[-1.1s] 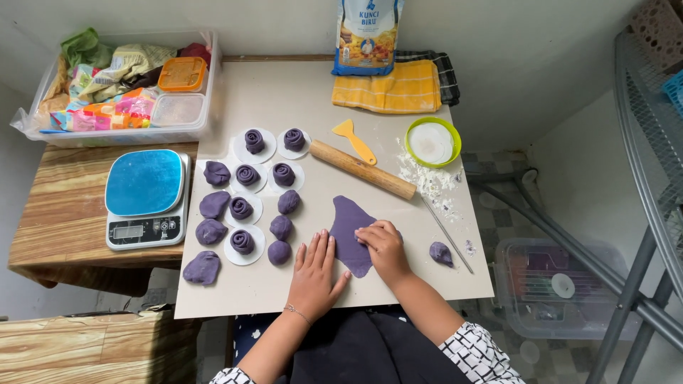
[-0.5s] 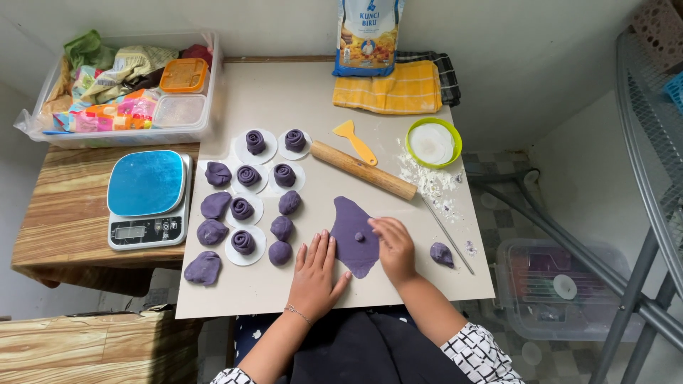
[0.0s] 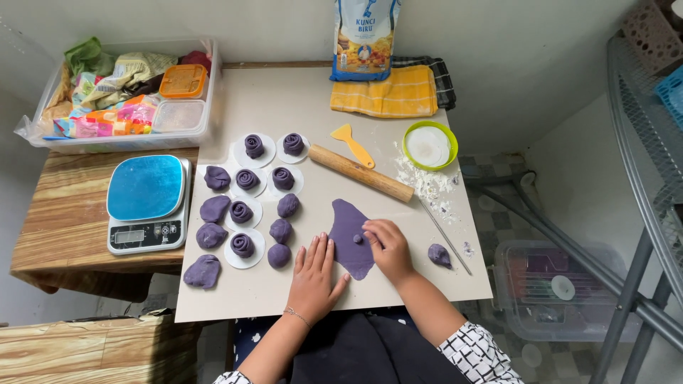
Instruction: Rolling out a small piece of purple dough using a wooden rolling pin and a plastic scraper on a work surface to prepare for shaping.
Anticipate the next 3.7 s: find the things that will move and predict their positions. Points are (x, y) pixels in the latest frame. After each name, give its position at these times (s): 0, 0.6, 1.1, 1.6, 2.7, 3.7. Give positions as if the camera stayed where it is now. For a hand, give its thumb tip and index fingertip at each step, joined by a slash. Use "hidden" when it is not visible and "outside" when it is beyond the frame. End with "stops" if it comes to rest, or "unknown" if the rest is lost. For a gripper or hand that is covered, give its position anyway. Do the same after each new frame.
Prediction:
yellow plastic scraper: (351, 145) (351, 145) (351, 145) (350, 142) (396, 199) (379, 230)
left hand: (347, 274)/(331, 241) (348, 275)/(332, 241) (347, 274)/(335, 242) (347, 275)/(340, 245) (339, 271)/(333, 250) (343, 277)/(343, 260)
right hand: (367, 232)/(364, 227) (351, 247)/(344, 228) (385, 216)/(387, 204) (353, 157)/(369, 157) (408, 206)/(416, 202) (383, 228)/(379, 229)

